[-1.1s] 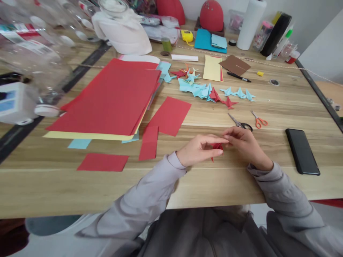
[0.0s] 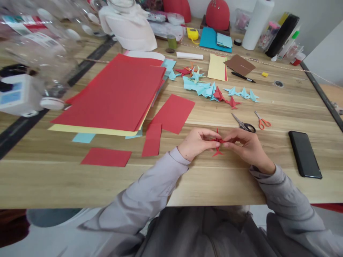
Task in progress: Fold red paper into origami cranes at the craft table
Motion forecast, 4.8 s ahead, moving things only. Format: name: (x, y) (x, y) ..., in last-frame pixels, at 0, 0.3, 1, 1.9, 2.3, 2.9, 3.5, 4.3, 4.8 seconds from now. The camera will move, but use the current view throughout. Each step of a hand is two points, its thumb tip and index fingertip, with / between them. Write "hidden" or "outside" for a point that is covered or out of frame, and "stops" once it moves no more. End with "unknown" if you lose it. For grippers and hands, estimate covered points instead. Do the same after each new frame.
red origami crane: (219, 142) (219, 151) (217, 150) (215, 149) (215, 149) (216, 149) (214, 145) stops
left hand: (224, 145)/(222, 138) (227, 146)/(220, 143) (225, 145)/(220, 143) (223, 145)/(219, 142) (223, 145)/(220, 143) (221, 143)/(221, 142) (219, 138)/(218, 137) (219, 137)/(218, 137) (221, 141)/(220, 138)
right hand: (222, 144)/(223, 143) (222, 144)/(224, 145) (223, 146)/(224, 147) (223, 145)/(223, 144) (223, 146)/(225, 145) (220, 147)/(223, 145) (220, 142)/(225, 142) (237, 123)/(236, 131) (222, 142)/(224, 140)

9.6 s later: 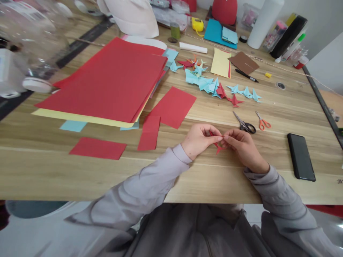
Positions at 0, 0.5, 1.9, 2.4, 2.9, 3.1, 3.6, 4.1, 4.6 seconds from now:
red origami crane: (218, 146) (220, 145) (220, 141) (219, 149) (217, 148) (216, 146) (219, 137) (220, 133) (220, 133)
left hand: (224, 138)/(221, 137) (226, 138)/(223, 137) (224, 136)/(224, 136) (226, 143)/(223, 140) (225, 143)/(222, 139) (223, 141)/(222, 137) (221, 134)/(222, 125) (224, 143)/(221, 129) (225, 145)/(221, 129)
right hand: (223, 136)/(223, 139) (224, 136)/(225, 140) (226, 137)/(222, 140) (228, 139)/(225, 135) (225, 145)/(227, 141) (225, 148)/(226, 145) (222, 145)/(223, 145) stops

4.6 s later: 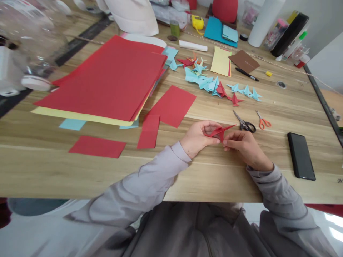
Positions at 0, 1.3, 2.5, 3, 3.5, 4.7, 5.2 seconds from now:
left hand: (224, 143)/(221, 128) (225, 143)/(220, 128) (223, 134)/(219, 124) (223, 132)/(218, 124) (224, 130)/(218, 124) (222, 134)/(218, 132) (223, 134)/(218, 131)
right hand: (220, 143)/(223, 143) (220, 140)/(221, 142) (221, 137)/(222, 142) (222, 135)/(222, 141) (219, 138)/(219, 140) (223, 136)/(221, 135) (225, 134)/(222, 134)

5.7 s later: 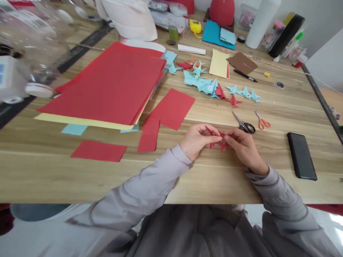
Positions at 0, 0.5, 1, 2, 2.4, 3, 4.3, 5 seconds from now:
red origami crane: (219, 141) (219, 141) (218, 141) (219, 139) (220, 134) (223, 133) (221, 129) (220, 129)
left hand: (226, 139)/(218, 135) (225, 138)/(218, 136) (225, 139)/(218, 136) (222, 133)/(218, 131) (219, 131)/(219, 128) (220, 136)/(223, 136) (224, 132)/(217, 127) (223, 132)/(215, 129)
right hand: (224, 136)/(222, 139) (224, 138)/(219, 139) (224, 137)/(219, 140) (230, 131)/(227, 138) (223, 138)/(222, 138) (226, 136)/(223, 137) (232, 131)/(236, 121) (234, 133)/(235, 124)

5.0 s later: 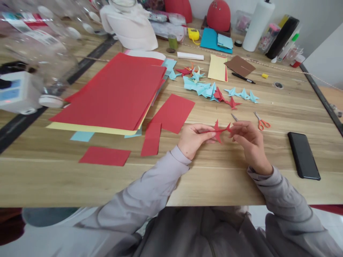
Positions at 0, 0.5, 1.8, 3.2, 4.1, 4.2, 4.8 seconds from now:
red origami crane: (218, 131) (221, 133) (224, 132) (245, 105) stops
small red paper sheet: (174, 114) (174, 114) (174, 114) (174, 114) (176, 111) (178, 111) (210, 131)
left hand: (222, 134)/(215, 131) (224, 135)/(218, 133) (222, 136)/(219, 132) (217, 134)/(218, 134) (177, 132)/(172, 128) (173, 129)/(172, 127) (216, 147)/(219, 145)
right hand: (233, 135)/(234, 126) (228, 134)/(230, 128) (226, 135)/(229, 133) unknown

